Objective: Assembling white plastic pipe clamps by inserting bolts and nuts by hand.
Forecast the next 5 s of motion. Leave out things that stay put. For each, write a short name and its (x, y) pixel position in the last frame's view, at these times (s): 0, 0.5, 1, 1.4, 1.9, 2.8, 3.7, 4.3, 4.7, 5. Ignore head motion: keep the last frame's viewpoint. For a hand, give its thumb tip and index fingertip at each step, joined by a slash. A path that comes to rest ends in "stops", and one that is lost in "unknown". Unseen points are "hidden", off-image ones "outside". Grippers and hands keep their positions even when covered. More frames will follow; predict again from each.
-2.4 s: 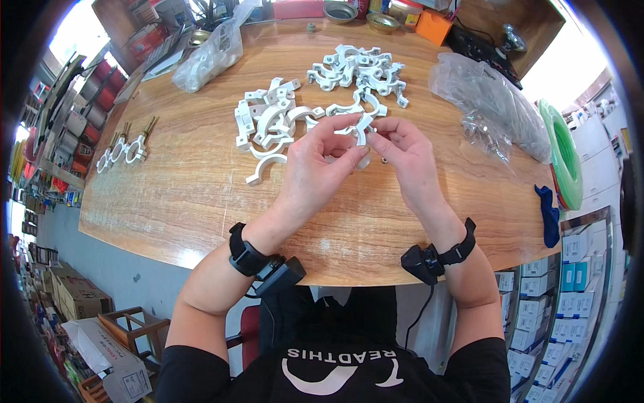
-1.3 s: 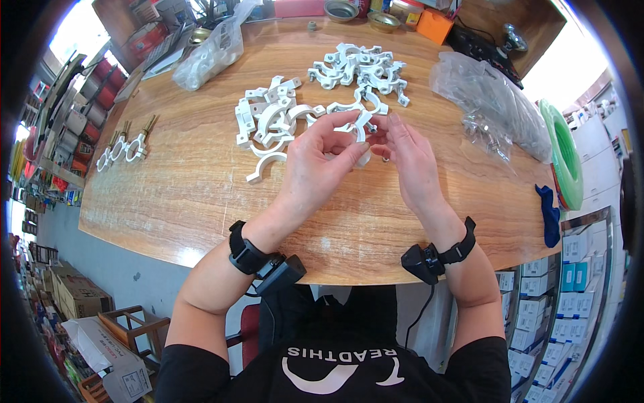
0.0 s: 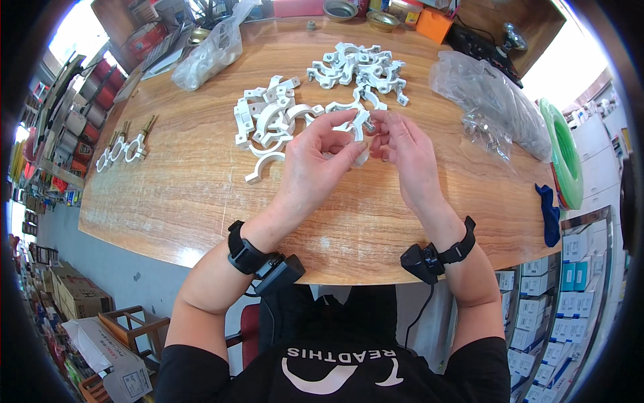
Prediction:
white clamp half with threaded boss: (358, 133) (358, 133) (358, 133) (358, 132) (357, 133) (356, 133) (337, 151) (348, 162) (328, 149) (341, 159)
small steel bolt: (369, 125) (370, 125) (368, 126) (369, 126) (368, 126) (368, 126) (354, 127) (374, 137) (371, 136) (369, 136)
small steel hex nut: (371, 126) (373, 126) (371, 128) (372, 128) (371, 127) (373, 129) hidden hidden (404, 153) (404, 153)
right hand: (385, 121)/(373, 114) (384, 121)/(373, 116) (378, 125)/(369, 122) (383, 122)/(371, 125) (381, 125)/(367, 125) (375, 131)/(372, 122) (404, 145)/(399, 137) (376, 143)/(370, 128) (418, 109)/(411, 102) (373, 141)/(363, 128)

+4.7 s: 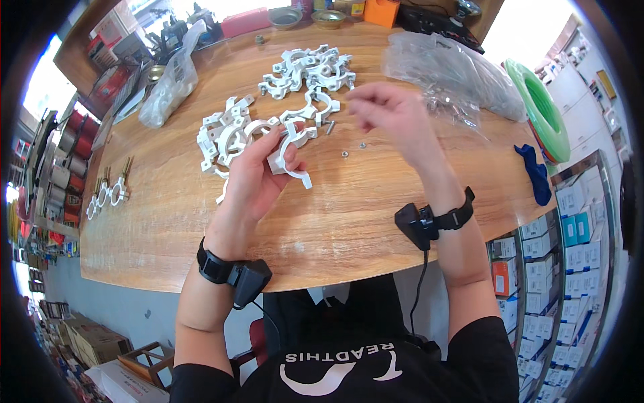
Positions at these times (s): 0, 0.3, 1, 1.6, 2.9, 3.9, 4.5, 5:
white clamp half with threaded boss: (283, 158) (296, 165) (277, 166) (275, 165) (280, 173) (267, 162) (227, 136) (249, 147)
plain white clamp half: hidden hidden hidden hidden hidden hidden (281, 141) (306, 99)
small steel bolt: (318, 137) (316, 137) (363, 117) (362, 132) stops
left hand: (272, 126)/(301, 128) (288, 136)/(311, 138) (287, 130)/(298, 129) (285, 129)/(295, 131) (292, 136)/(301, 136) (273, 132)/(284, 126) (211, 106)/(229, 99) (234, 105)/(262, 97)
right hand: (360, 99)/(353, 93) (322, 141)/(312, 131) (367, 118)/(366, 116) (493, 382)/(535, 377) (455, 400)/(472, 399) (537, 275)/(544, 259) (305, 139)/(303, 135) (321, 110)/(312, 110)

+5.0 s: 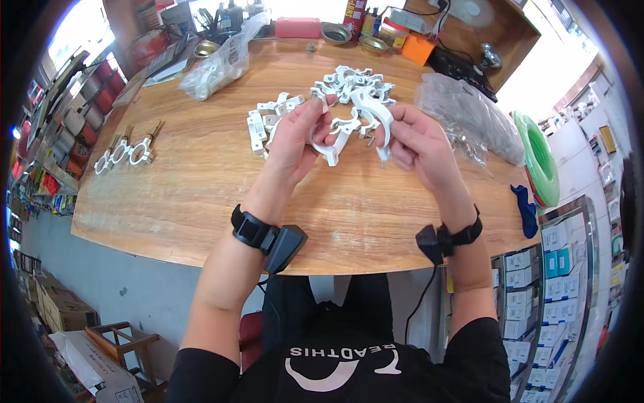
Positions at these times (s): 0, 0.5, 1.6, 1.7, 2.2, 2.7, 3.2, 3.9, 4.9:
white clamp half with threaded boss: (315, 139) (337, 166) (346, 171) (341, 171) (327, 162) (336, 176) (348, 179) (357, 156) (348, 162)
plain white clamp half: (378, 113) (372, 151) (368, 155) (366, 155) (350, 152) (358, 170) (374, 171) (349, 162) (341, 175)
small steel bolt: (401, 150) (401, 150) (401, 150) (400, 150) (395, 150) (387, 144) (375, 149) (365, 146) (356, 139)
left hand: (316, 99)/(335, 100) (351, 143)/(358, 130) (356, 150)/(361, 137) (353, 146)/(358, 134) (324, 121)/(344, 123) (339, 138)/(357, 144) (356, 150)/(371, 146) (370, 153)/(374, 132) (345, 134)/(351, 139)
right hand: (390, 124)/(379, 123) (385, 164)/(370, 154) (373, 170)/(367, 144) (375, 168)/(367, 144) (403, 150)/(402, 147) (399, 149)/(401, 139) (381, 157)/(381, 148) (375, 149)/(374, 138) (386, 164)/(385, 158)

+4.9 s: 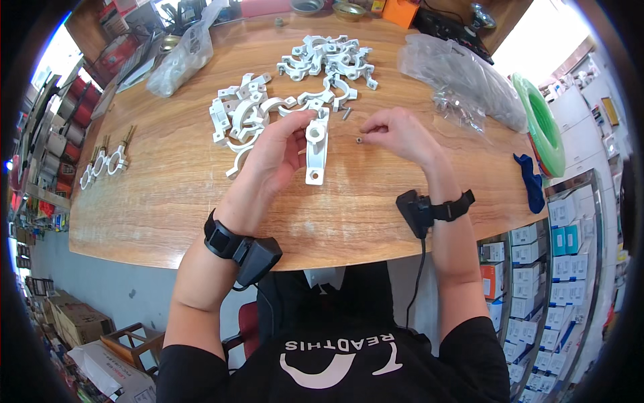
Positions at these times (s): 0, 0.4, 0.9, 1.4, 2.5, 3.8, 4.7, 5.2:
white clamp half with threaded boss: (316, 141) (322, 150) (331, 163) (330, 165) stops
small steel bolt: (321, 114) (327, 122) (335, 131) stops
small steel hex nut: (359, 140) (360, 135) (341, 133) stops
left hand: (309, 110)/(317, 115) (315, 119)/(321, 122) (323, 127)/(326, 134) (326, 128)/(326, 135) (328, 133)/(327, 139) (326, 130)/(329, 135) stops
right hand: (367, 139)/(367, 131) (364, 136)/(362, 130) (349, 139)/(346, 129) (345, 144)/(344, 132) stops

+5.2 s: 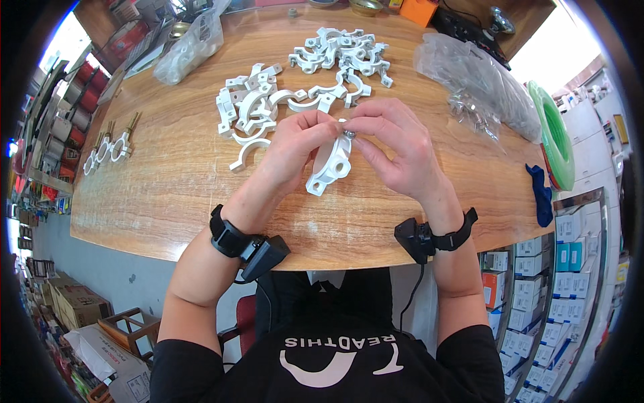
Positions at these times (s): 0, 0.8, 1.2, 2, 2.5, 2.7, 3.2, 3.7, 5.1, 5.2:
right hand: (354, 145)/(360, 130) (360, 139)/(360, 125) (357, 139)/(360, 125) (361, 134)/(362, 125) (359, 138)/(360, 125) (359, 138)/(359, 125) (363, 134)/(361, 124) (363, 132)/(359, 121) (378, 132)/(361, 122) (377, 131)/(359, 121)

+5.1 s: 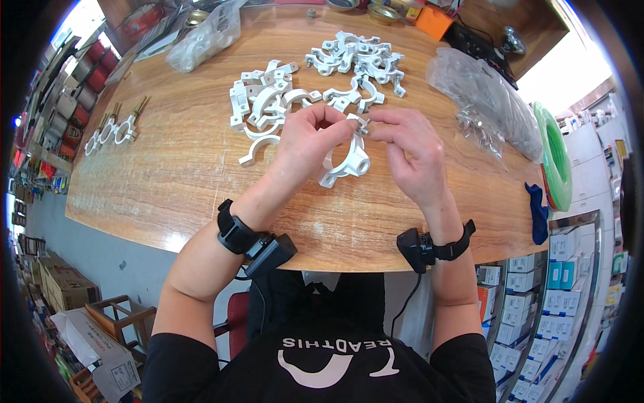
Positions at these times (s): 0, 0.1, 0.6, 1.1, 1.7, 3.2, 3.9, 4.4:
white clamp half with threaded boss: (356, 162) (355, 162) (356, 160) (357, 159) (356, 159) (373, 157) (369, 158) (377, 154)
plain white clamp half: (327, 161) (326, 162) (327, 161) (326, 160) (325, 161) (341, 128) (335, 125) (338, 161)
small steel bolt: (362, 128) (360, 129) (362, 126) (361, 126) (360, 126) hidden (378, 130) hidden
small steel hex nut: (364, 130) (362, 131) (363, 128) (362, 128) (361, 127) hidden (377, 129) hidden
left hand: (351, 124)/(347, 125) (350, 124)/(346, 125) (350, 123)/(343, 127) (349, 123)/(343, 124) (349, 124)/(342, 124) (357, 127)/(361, 118) stops
right hand: (391, 139)/(375, 128) (389, 139)/(373, 127) (388, 137)/(373, 123) (387, 139)/(371, 128) (385, 137)/(370, 124) (380, 131)/(381, 123) stops

